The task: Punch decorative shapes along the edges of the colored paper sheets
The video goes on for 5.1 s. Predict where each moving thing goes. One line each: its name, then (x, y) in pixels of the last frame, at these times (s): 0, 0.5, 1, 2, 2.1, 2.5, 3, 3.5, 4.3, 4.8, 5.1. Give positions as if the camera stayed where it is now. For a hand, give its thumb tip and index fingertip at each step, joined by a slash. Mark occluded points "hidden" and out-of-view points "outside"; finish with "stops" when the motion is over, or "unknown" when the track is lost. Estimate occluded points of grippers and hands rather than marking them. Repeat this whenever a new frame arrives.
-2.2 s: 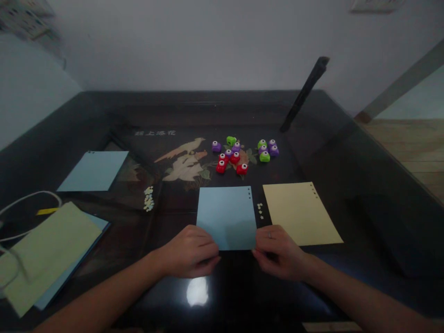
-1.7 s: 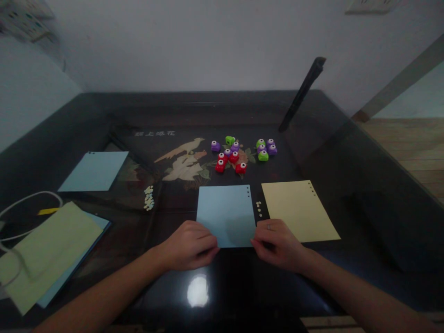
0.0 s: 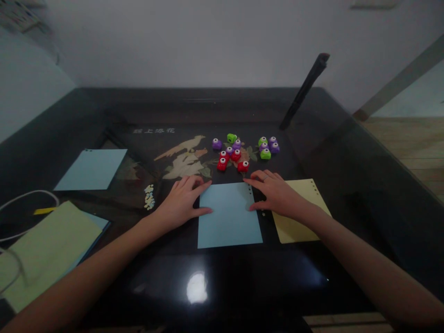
red craft punch: (243, 166) (243, 166) (243, 166) (243, 166) (243, 166) (243, 166) (243, 166) (243, 166) (242, 166) (248, 162) (269, 168)
left hand: (209, 209)/(212, 183) (210, 206)/(213, 185) (207, 193)/(206, 190) (213, 199)/(203, 208) (213, 199)/(203, 209) (213, 202)/(204, 211) (214, 199)/(208, 207) stops
right hand: (247, 207)/(243, 181) (248, 207)/(242, 182) (250, 202)/(248, 186) (251, 195)/(255, 197) (250, 194)/(255, 196) (251, 194)/(256, 195) (251, 195)/(255, 195) (249, 198)/(254, 199) (242, 162)/(246, 160) (245, 169)/(245, 163) (265, 175)/(265, 166)

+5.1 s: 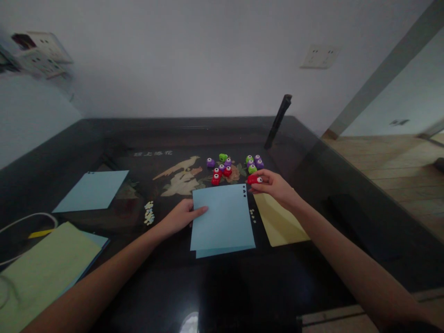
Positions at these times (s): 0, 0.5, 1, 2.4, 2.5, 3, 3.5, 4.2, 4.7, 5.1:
light blue paper sheet with punched shapes: (221, 217) (225, 223) (226, 228) stops
red craft punch: (255, 179) (267, 199) (263, 202) (260, 211) stops
left hand: (210, 209)/(203, 218) (213, 214)/(209, 221) (213, 219)/(208, 227) (214, 222)/(212, 230) stops
right hand: (251, 186)/(252, 179) (264, 208)/(261, 194) (263, 210)/(261, 196) (257, 211)/(258, 210) (256, 212)/(257, 210) (253, 215)/(250, 209) stops

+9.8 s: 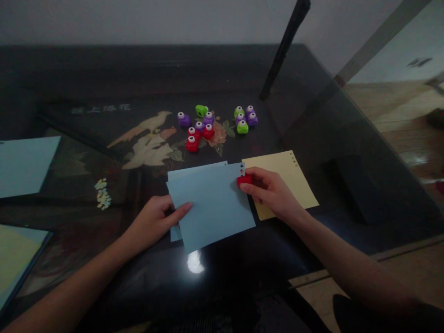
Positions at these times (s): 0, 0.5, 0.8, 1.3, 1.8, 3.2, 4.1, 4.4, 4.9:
light blue paper sheet with punched shapes: (212, 204) (209, 205) (209, 204) (209, 203) (208, 203) (211, 206) (211, 205) (210, 209) (215, 217)
red craft punch: (244, 181) (245, 181) (246, 181) (251, 178) (253, 174) (255, 128) stops
right hand: (239, 186)/(240, 179) (239, 187)/(239, 181) (241, 187)/(239, 178) (247, 186)/(242, 177) (251, 178)/(245, 165) (254, 125)/(260, 126) (256, 168)/(253, 170) (249, 188)/(241, 181) (254, 190)/(251, 189)

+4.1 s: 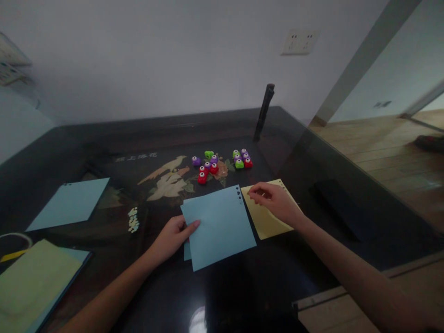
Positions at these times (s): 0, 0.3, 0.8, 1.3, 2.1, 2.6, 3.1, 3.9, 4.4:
light blue paper sheet with punched shapes: (218, 226) (217, 227) (221, 235) (224, 225) (234, 233) (243, 249) (247, 252) (249, 255) (250, 258)
left hand: (201, 222)/(199, 230) (202, 223)/(198, 230) (202, 229)/(200, 238) (195, 227)/(202, 227) (241, 208)/(239, 206) (259, 223)/(263, 219) (255, 226)/(266, 224) (258, 229)/(262, 234) (260, 234)/(262, 239)
right hand: (250, 193)/(248, 195) (246, 208)/(239, 203) (248, 208)/(245, 206) (250, 206)/(248, 206) (254, 205)/(250, 206) (259, 221)/(254, 220) (266, 223)/(259, 221) (266, 235)/(262, 229) (273, 238)/(267, 235)

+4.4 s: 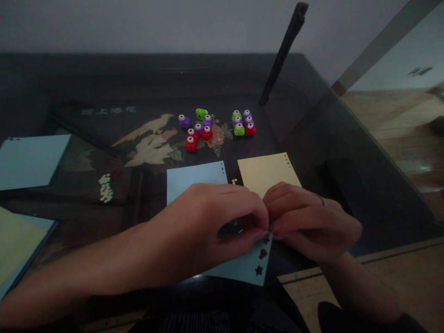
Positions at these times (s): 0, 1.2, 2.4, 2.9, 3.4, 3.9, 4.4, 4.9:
light blue paper sheet with punched shapes: (241, 262) (245, 270) (246, 270) (254, 262) (249, 257) (243, 242) (242, 178) (253, 183)
tiny blue paper cutout: hidden hidden (270, 237) (253, 199) (237, 182) stops
left hand: (259, 228)/(261, 236) (261, 232)/(264, 241) (260, 230)/(263, 240) (250, 198)/(249, 203) (233, 181)/(235, 183) (229, 166)/(232, 168) (219, 153)/(218, 167) (224, 160)/(223, 162)
right hand: (276, 236)/(270, 234) (279, 241)/(273, 244) (278, 239)/(272, 243) (284, 237)/(275, 242) (280, 236)/(275, 241) (272, 212)/(268, 214) (274, 160)/(279, 149) (298, 149)/(286, 146)

